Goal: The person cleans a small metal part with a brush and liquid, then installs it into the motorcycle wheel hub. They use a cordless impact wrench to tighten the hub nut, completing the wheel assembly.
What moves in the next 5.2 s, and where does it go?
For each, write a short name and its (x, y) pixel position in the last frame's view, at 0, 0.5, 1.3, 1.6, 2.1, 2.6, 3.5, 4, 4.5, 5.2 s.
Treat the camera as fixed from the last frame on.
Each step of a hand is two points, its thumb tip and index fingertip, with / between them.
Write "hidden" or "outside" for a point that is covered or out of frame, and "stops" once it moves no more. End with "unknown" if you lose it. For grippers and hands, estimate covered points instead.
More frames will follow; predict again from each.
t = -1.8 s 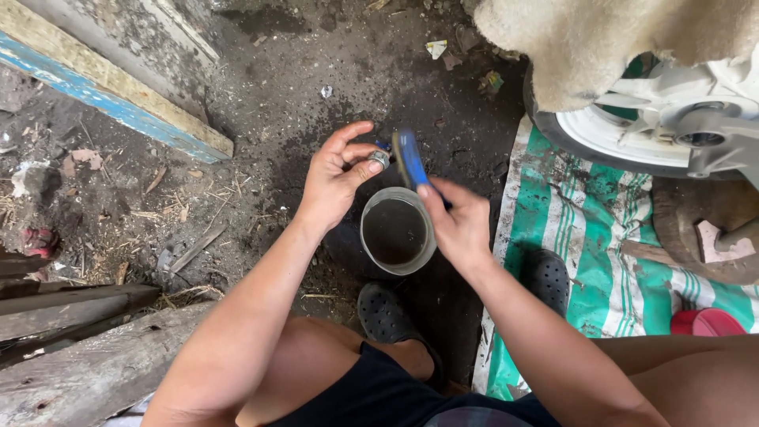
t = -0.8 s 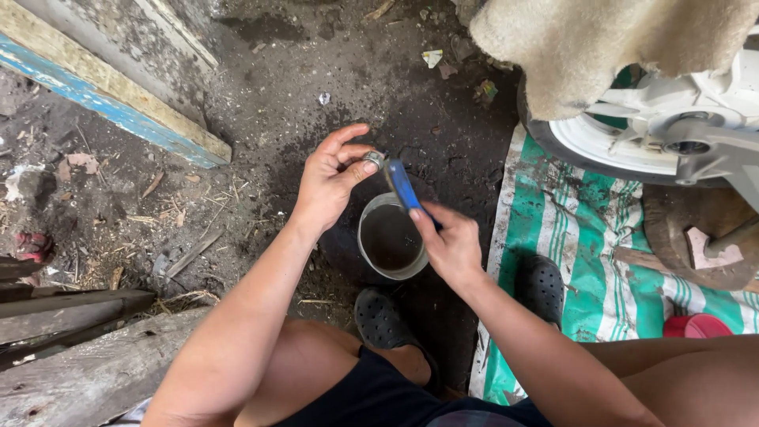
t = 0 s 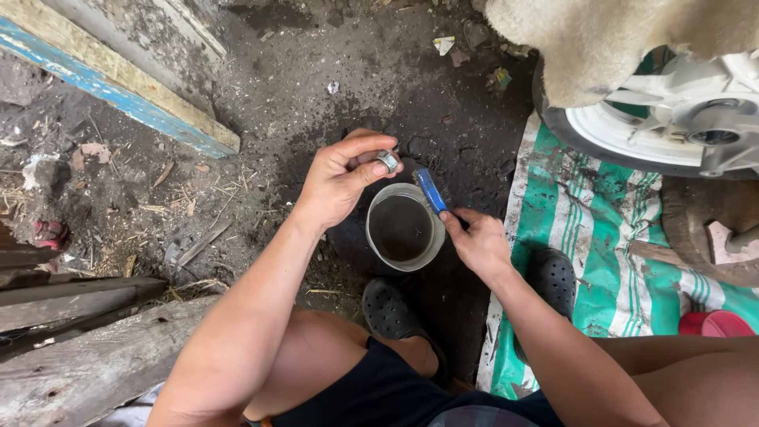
small metal hex nut: (387, 161) (387, 159) hidden hidden (377, 191) (368, 167) (376, 161) (381, 158) hidden hidden
blue-handled wire brush: (435, 199) (449, 193) (462, 192) (458, 208) (446, 210) (433, 212) (394, 162) (419, 156) (386, 155) (395, 150)
left hand: (389, 167)/(394, 140) (384, 161)/(384, 129) (389, 226)/(387, 225) (403, 226)/(406, 224) (371, 187)/(382, 177) (359, 166)/(371, 153) (374, 156)/(378, 143) (375, 156)/(380, 142) (373, 151)/(378, 137) (372, 149)/(376, 134)
right hand: (445, 217)/(448, 219) (460, 210)/(460, 213) (471, 214)/(474, 208) (474, 227)/(475, 217) (399, 229)/(400, 235) (445, 229)/(446, 219) (410, 181)/(407, 166) (430, 175)/(428, 160) (403, 172)/(399, 156) (413, 169)/(409, 152)

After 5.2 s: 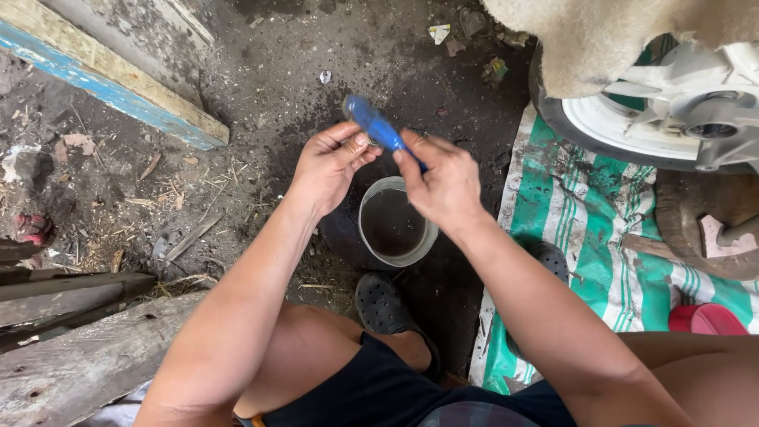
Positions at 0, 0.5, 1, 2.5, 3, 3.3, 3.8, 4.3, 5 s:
small metal hex nut: hidden (374, 136) (375, 132) (357, 132) (362, 140) (367, 139) stops
blue-handled wire brush: (388, 136) (408, 154) (412, 128) hidden (407, 224) (438, 178) (383, 139) (416, 138) (404, 133)
left hand: (364, 136)/(368, 120) (366, 137)/(372, 122) (368, 136)/(374, 119) (354, 144)/(355, 110) (371, 158)/(366, 118) (372, 155)/(368, 119) (373, 148)/(374, 124) (368, 145)/(369, 118) (368, 146)/(367, 118)
right hand: (407, 156)/(403, 138) (420, 169)/(417, 153) (423, 155)/(420, 140) (402, 221)/(402, 225) (421, 220)/(417, 221) (455, 197)/(456, 185) (402, 152)/(402, 140) (422, 152)/(423, 142) (416, 150)/(416, 142)

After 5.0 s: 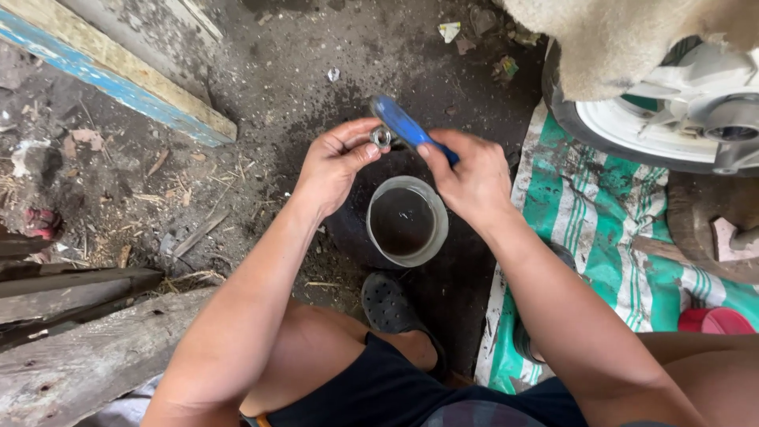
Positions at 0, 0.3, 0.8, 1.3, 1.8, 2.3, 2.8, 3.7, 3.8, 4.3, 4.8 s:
blue-handled wire brush: (414, 134) (426, 143) (409, 149) (413, 126) (403, 155) (433, 145) (429, 142) (418, 122) (409, 127) (412, 128) (415, 134)
left hand: (378, 146)/(377, 118) (377, 144)/(376, 118) (377, 140)/(374, 111) (381, 144)/(374, 114) (378, 141)/(374, 111) (374, 142)/(368, 107) (377, 146)/(371, 110) (371, 139)/(373, 114) stops
right hand: (425, 152)/(426, 143) (438, 157)/(439, 148) (424, 162)/(424, 156) (420, 154)/(419, 149) (415, 170)/(415, 166) (441, 168)/(439, 165) (439, 159)/(440, 155) (423, 139)/(425, 131) stops

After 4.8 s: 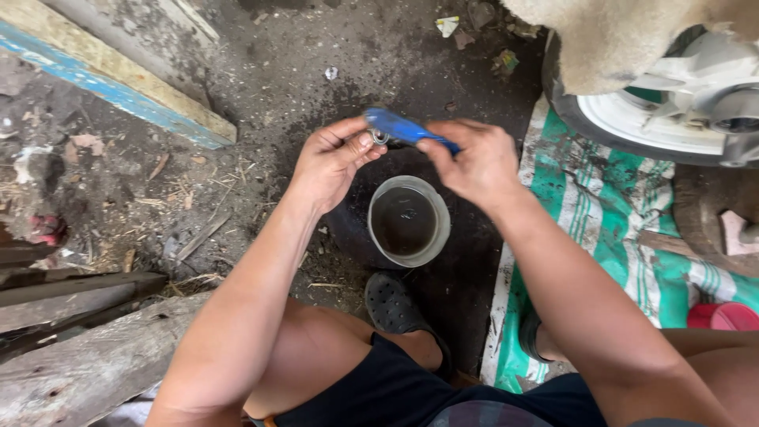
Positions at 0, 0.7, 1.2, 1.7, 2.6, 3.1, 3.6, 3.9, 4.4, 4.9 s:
blue-handled wire brush: (413, 133) (411, 152) (441, 171) (432, 228) (437, 185) (401, 152) (425, 146) (435, 155) (403, 132) (390, 135)
left hand: (368, 136)/(374, 118) (374, 138)/(379, 117) (384, 160)/(382, 127) (376, 160)/(381, 128) (367, 141)/(368, 118) (370, 138)/(379, 124) (367, 137)/(379, 126) (361, 132)/(376, 119) (368, 133)/(381, 119) (367, 128)/(379, 116)
right hand: (422, 143)/(426, 132) (423, 164)/(425, 154) (457, 194)/(458, 190) (403, 219)/(406, 218) (454, 205)/(455, 194) (418, 172)/(418, 166) (436, 166)/(437, 159) (444, 174)/(443, 167) (414, 158)/(415, 151) (402, 158)/(406, 151)

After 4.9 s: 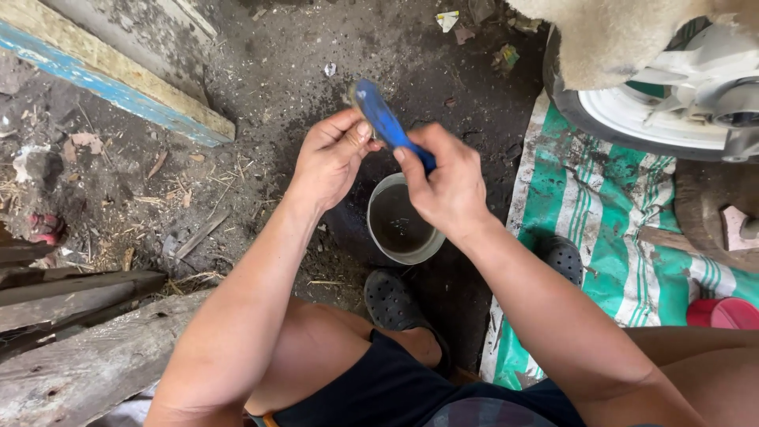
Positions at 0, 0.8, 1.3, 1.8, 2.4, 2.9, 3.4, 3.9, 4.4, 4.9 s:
small metal hex nut: hidden hidden hidden hidden (433, 194) (437, 191) (512, 177) (623, 170) (744, 162) (739, 153)
blue-handled wire brush: (393, 130) (470, 180) (479, 186) (452, 235) (440, 232) stops
left hand: (369, 125)/(381, 112) (400, 169)/(407, 154) (394, 215)/(392, 218) (379, 244)/(384, 237) (423, 211)/(440, 172) (408, 218)/(422, 163) (431, 231)/(429, 187) (556, 230)/(570, 184) (530, 213)/(537, 180) (531, 210)/(537, 177)
right hand: (404, 154)/(408, 147) (487, 198)/(487, 185) (500, 205)/(499, 192) (450, 224)/(442, 227) (454, 208)/(453, 193) (430, 206)/(435, 184) (503, 188)/(518, 169) (568, 198)/(581, 193) (724, 164)/(753, 167) (723, 150)/(747, 156)

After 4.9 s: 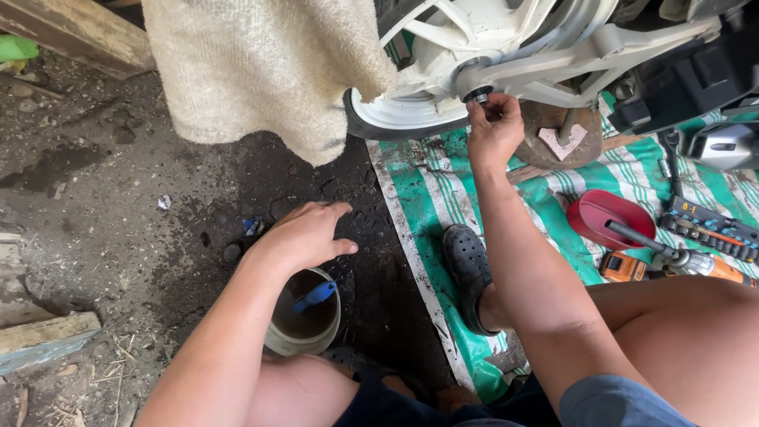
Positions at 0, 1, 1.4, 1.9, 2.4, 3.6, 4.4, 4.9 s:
left hand: (348, 245)/(345, 210) (343, 246)/(341, 211) (341, 247)/(339, 211) (341, 247)/(338, 211) (338, 246)/(337, 211) (335, 247)/(333, 215) (331, 247)/(328, 215) (325, 228)/(315, 219)
right hand: (473, 103)/(488, 99) (497, 92)/(495, 97) (511, 87)/(504, 96) (511, 88)/(493, 101) (507, 91)/(479, 105) (500, 91)/(481, 104) (497, 90)/(475, 99) (431, 170)/(428, 177)

